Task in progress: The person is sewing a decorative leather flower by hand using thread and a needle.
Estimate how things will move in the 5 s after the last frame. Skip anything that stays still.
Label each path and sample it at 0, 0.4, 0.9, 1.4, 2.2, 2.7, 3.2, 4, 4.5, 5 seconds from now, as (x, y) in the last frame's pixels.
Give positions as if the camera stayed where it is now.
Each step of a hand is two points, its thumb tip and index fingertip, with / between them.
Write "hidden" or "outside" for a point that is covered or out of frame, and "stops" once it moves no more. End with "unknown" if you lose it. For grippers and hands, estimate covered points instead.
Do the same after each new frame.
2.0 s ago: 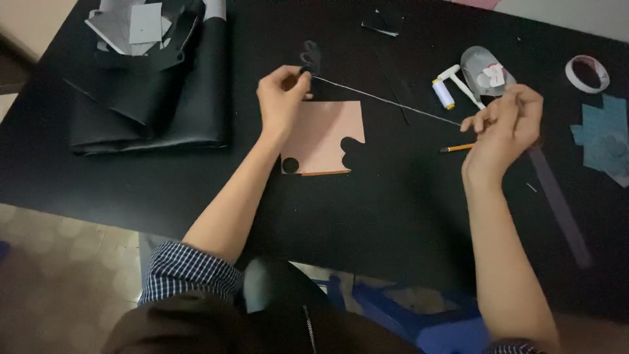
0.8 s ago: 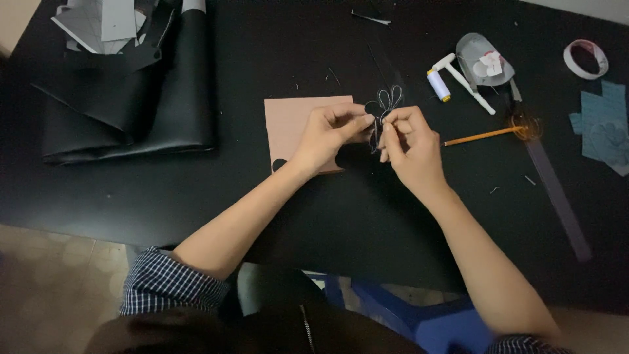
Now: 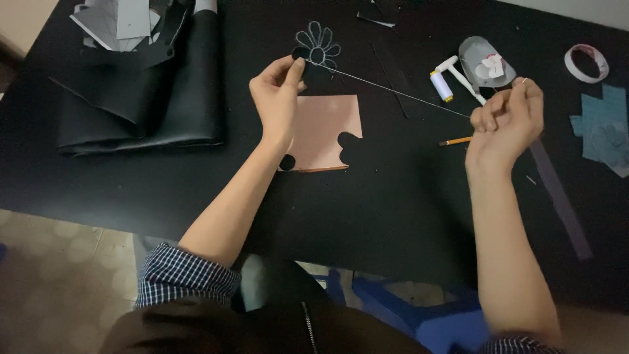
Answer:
black leather flower with white stitching: (316, 53) (368, 88) (392, 105) (395, 106) (394, 108) (391, 111) (362, 88) (384, 114) (391, 144) (385, 116)
needle with white thread: (393, 90) (383, 130) (384, 116) (385, 118) (377, 134) (374, 136) (364, 119) (368, 145) (370, 161) (423, 101)
left hand: (300, 60)/(306, 60) (358, 94)/(356, 88) (374, 114)/(376, 108) (375, 114)/(375, 106) (377, 121)/(381, 110) (377, 117)/(385, 110) (349, 96)/(352, 91) (363, 109)/(367, 101) (378, 132)/(381, 124) (370, 112)/(371, 106)
right hand: (519, 84)/(514, 85) (406, 109)/(405, 108) (388, 120)/(386, 116) (387, 122)/(384, 117) (385, 121)/(384, 121) (386, 123)/(381, 133) (365, 148)/(362, 131) (452, 97)/(443, 92) (383, 129)/(386, 137) (465, 87)/(467, 103)

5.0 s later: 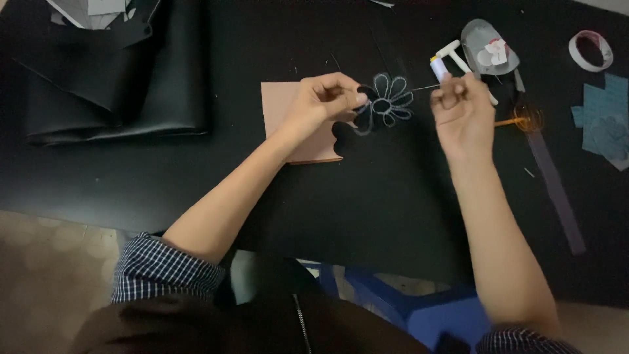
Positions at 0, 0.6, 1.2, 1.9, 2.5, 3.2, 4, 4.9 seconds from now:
black leather flower with white stitching: (382, 104) (378, 100) (383, 95) (382, 95) (346, 62) (311, 34) (307, 34) (359, 59)
needle with white thread: (423, 88) (433, 102) (385, 106) (375, 114) (365, 107) (384, 70) (388, 64) (419, 114)
left hand: (366, 100)/(367, 93) (358, 94)/(358, 95) (363, 99)/(364, 94) (363, 99)/(364, 93) (330, 71)/(328, 71) (298, 48)/(301, 49) (294, 47)/(297, 53) (331, 70)/(325, 61)
right hand: (467, 74)/(469, 91) (520, 71)/(506, 73) (393, 104)/(389, 105) (385, 111)/(383, 115) (372, 130)/(365, 125) (452, 99)/(440, 94) (486, 77)/(491, 64) (465, 80)/(460, 71)

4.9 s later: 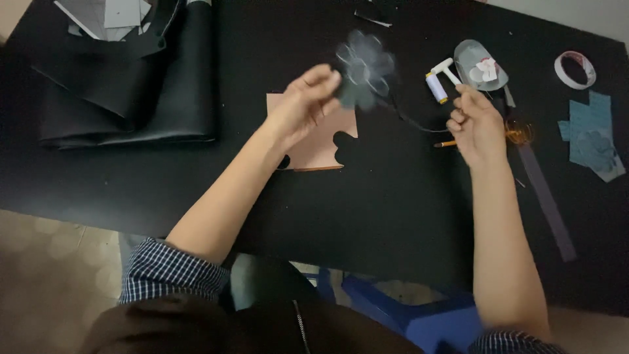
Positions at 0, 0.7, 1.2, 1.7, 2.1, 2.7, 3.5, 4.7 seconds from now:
black leather flower with white stitching: (363, 72) (391, 115) (396, 113) (396, 113) (397, 114) (397, 122) stops
left hand: (336, 82)/(330, 73) (374, 108)/(374, 108) (376, 108)/(378, 109) (380, 107)/(381, 108) (380, 109)/(382, 110) (378, 114)/(379, 117) (379, 115)/(380, 115) (376, 117)/(378, 120)
right hand: (461, 94)/(456, 86) (380, 123)/(387, 109) (382, 121)/(386, 120) (386, 120)/(388, 111) (385, 119)/(385, 117) (389, 116)/(391, 120) (390, 124)/(392, 132) (395, 120)/(392, 117)

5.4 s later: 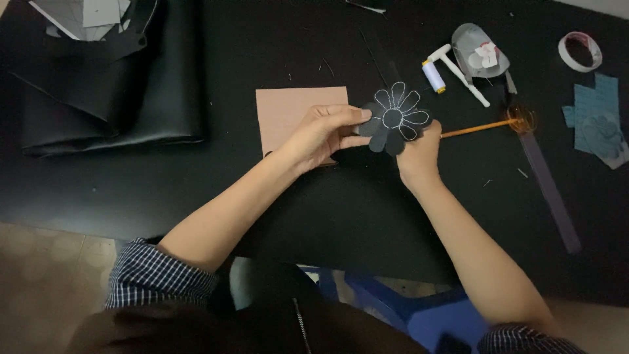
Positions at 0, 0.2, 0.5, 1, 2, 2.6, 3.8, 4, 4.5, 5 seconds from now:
black leather flower with white stitching: (392, 118) (396, 119) (395, 117) (368, 98) (276, 41) (328, 60) (379, 94) stops
needle with white thread: hidden hidden hidden (365, 134) (353, 84) (382, 123) (371, 117) (371, 120) (369, 123) (371, 127)
left hand: (372, 112)/(374, 113) (372, 116)/(376, 117) (374, 116)/(379, 115) (359, 102)/(358, 104) (271, 53)/(274, 51) (317, 69)/(319, 64) (368, 105)/(369, 97) (365, 105)/(367, 99) (369, 109)/(370, 97) (372, 108)/(373, 97)
right hand: (386, 123)/(391, 123) (383, 122)/(387, 116) (379, 121)/(389, 112) (382, 104)/(382, 112) (460, 88)/(453, 85) (431, 93)/(435, 76) (380, 114)/(374, 109) stops

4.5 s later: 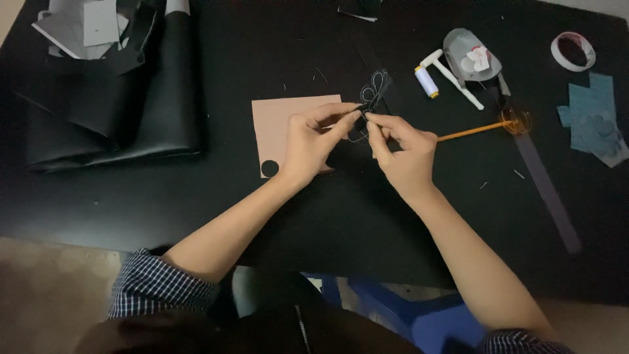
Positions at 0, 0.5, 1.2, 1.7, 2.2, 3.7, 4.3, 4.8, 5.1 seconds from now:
black leather flower with white stitching: (370, 101) (370, 102) (374, 105) (373, 103) (379, 103) (366, 86) (368, 93) (371, 102) (364, 93)
needle with white thread: (361, 130) (362, 134) (365, 137) (366, 135) (367, 142) (361, 120) (359, 124) (364, 125) (362, 118)
left hand: (360, 117)/(360, 105) (362, 116)/(363, 104) (365, 122)/(367, 111) (362, 117)/(363, 109) (366, 125)/(369, 114) (354, 105)/(352, 95) (352, 108)/(350, 102) (359, 120)/(355, 114) (354, 109)/(353, 104)
right hand: (371, 122)/(365, 115) (372, 123)/(364, 116) (371, 120)/(367, 123) (372, 120)/(368, 123) (374, 121)/(369, 124) (359, 131)/(358, 112) (358, 130)/(364, 122) (364, 127)/(361, 139) (366, 125)/(363, 137)

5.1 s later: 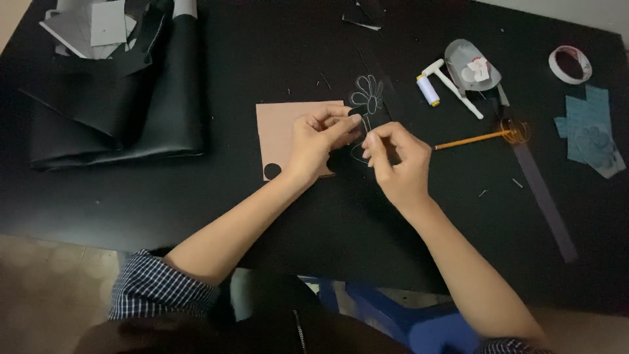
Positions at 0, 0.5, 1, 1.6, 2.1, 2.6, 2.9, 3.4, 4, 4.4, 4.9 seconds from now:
black leather flower with white stitching: (368, 102) (373, 99) (373, 101) (375, 102) (378, 106) (389, 113) (348, 79) (303, 58) (375, 136) (379, 143) (378, 130)
needle with white thread: (367, 126) (360, 137) (360, 139) (357, 145) (357, 145) (361, 152) (358, 119) (333, 103) (335, 155) (342, 156) (351, 154)
left hand: (358, 117)/(357, 112) (357, 117)/(355, 109) (361, 116)/(359, 106) (365, 124)/(364, 112) (362, 124)/(362, 112) (367, 132)/(369, 123) (337, 98)/(336, 86) (297, 75)/(297, 71) (360, 128)/(364, 118) (363, 135)/(365, 124) (361, 130)/(362, 123)
right hand: (370, 133)/(366, 144) (374, 132)/(367, 122) (373, 133)/(367, 121) (374, 134)/(367, 122) (374, 134)/(368, 122) (380, 129)/(373, 131) (365, 137)/(378, 101) (366, 148)/(363, 123) (394, 116)/(390, 106) (367, 143)/(370, 137) (410, 107)/(414, 114)

